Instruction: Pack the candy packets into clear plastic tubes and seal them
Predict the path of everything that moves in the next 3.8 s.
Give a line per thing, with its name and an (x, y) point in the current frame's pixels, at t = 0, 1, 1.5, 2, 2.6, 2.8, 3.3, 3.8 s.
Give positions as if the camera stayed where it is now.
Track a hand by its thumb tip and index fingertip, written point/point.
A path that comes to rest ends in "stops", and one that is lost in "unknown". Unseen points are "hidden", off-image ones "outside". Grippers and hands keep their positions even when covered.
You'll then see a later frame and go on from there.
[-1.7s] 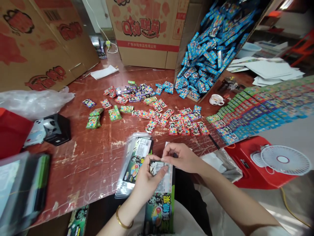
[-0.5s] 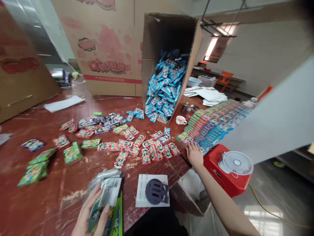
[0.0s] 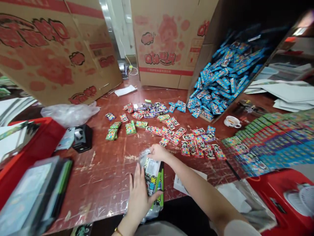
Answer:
clear plastic tube with green-black label: (152, 180) (127, 203) (120, 207) (124, 189) (83, 195) (88, 189) (64, 202) (85, 199)
green candy packet: (130, 128) (130, 128) (130, 128) (130, 128) (130, 128) (130, 128) (139, 129) (148, 147)
left hand: (159, 188)/(145, 167) (127, 188)/(118, 197) (143, 172)/(142, 176) (138, 152)/(139, 154) (88, 167)/(86, 163) (109, 181)/(96, 166) (87, 182)/(91, 177) (101, 175)/(108, 171)
right hand: (147, 152)/(150, 154) (158, 159)/(160, 166) (156, 168)/(158, 165) (142, 197)/(147, 198) (129, 186)/(128, 183) (128, 184)/(127, 185) (132, 131)/(135, 128) (146, 146)/(149, 139)

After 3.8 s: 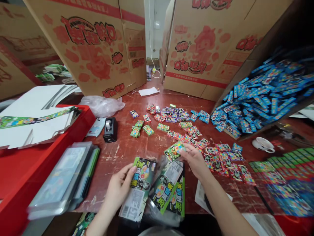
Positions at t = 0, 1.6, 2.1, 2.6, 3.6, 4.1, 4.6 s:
clear plastic tube with green-black label: (138, 190) (157, 178) (153, 175) (150, 174) (165, 188) hidden hidden
left hand: (136, 169)/(138, 166) (154, 161)/(156, 160) unknown
right hand: (180, 150)/(181, 144) (158, 173)/(162, 170) (190, 125)/(195, 123) (194, 128)/(195, 121) (172, 172)/(173, 169) (167, 121)/(168, 116) (177, 132)/(177, 130)

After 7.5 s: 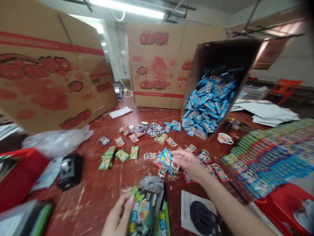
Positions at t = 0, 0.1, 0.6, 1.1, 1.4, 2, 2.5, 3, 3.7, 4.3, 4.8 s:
clear plastic tube with green-black label: (143, 216) (145, 230) outside outside outside outside outside outside outside outside outside
blue candy packet: (167, 160) (153, 177) (152, 187) (145, 211) outside hidden hidden hidden hidden hidden hidden
left hand: (137, 202)/(139, 198) (140, 201)/(144, 197) (139, 213)/(145, 206) outside/(140, 232) outside outside outside (156, 228)/(150, 220) (192, 212)/(189, 210) (193, 210)/(188, 205) (196, 208)/(187, 192)
right hand: (172, 159)/(169, 154) (158, 175)/(155, 169) (156, 184)/(152, 179) (146, 218)/(143, 204) outside outside outside/(144, 234) (169, 218)/(164, 215) (194, 190)/(194, 194) (196, 187)/(194, 176) (188, 197)/(185, 177)

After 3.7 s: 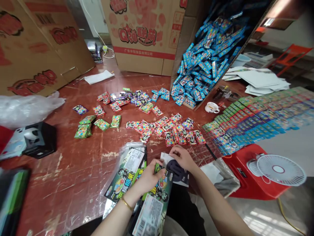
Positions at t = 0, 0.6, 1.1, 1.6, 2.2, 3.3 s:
clear plastic tube with green-black label: (155, 200) (152, 198) (146, 193) (137, 177) (126, 218) outside
left hand: (165, 169)/(163, 168) (165, 168)/(162, 165) (165, 168)/(159, 156) (132, 145)/(127, 140) (139, 205)/(128, 165) (114, 206)/(114, 202)
right hand: (171, 153)/(171, 155) (172, 151)/(172, 142) (159, 160)/(159, 142) (156, 183)/(157, 156) (152, 174)/(171, 149) (121, 204)/(131, 176)

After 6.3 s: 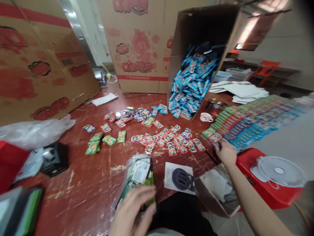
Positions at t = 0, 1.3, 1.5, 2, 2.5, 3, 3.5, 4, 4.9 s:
clear plastic tube with green-black label: (137, 180) (129, 195) (127, 199) (125, 194) (125, 196) (136, 196) (130, 190) (132, 184) (112, 198)
left hand: (143, 193)/(143, 184) (120, 186)/(122, 185) (120, 187)/(122, 184) (136, 187)/(136, 172) (137, 186)/(138, 182) (111, 199)/(110, 203) (133, 171)/(134, 173) (134, 152)/(136, 155) (89, 177)/(99, 173)
right hand: (215, 145)/(217, 141) (141, 173)/(143, 163) (143, 173)/(146, 168) (138, 181)/(136, 182) (144, 180)/(139, 179) (155, 168)/(151, 175) (144, 161)/(146, 164) (134, 186)/(145, 184) (118, 189)/(117, 179)

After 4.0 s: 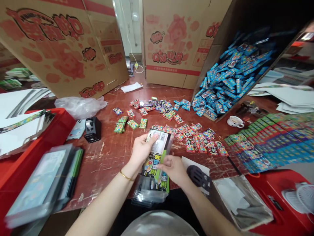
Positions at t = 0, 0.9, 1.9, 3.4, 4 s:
clear plastic tube with green-black label: (155, 162) (138, 168) (108, 175) (127, 176) (124, 171)
red candy packet: (157, 128) (157, 128) (157, 128) (157, 128) (147, 131)
left hand: (160, 135)/(159, 139) (121, 147)/(127, 147) (105, 158)/(113, 161) (126, 160)/(131, 161) (122, 155)/(127, 158)
right hand: (155, 165)/(164, 167) (143, 163)/(141, 155) (140, 129)/(141, 117) (138, 157)/(139, 154) (149, 134)/(148, 131)

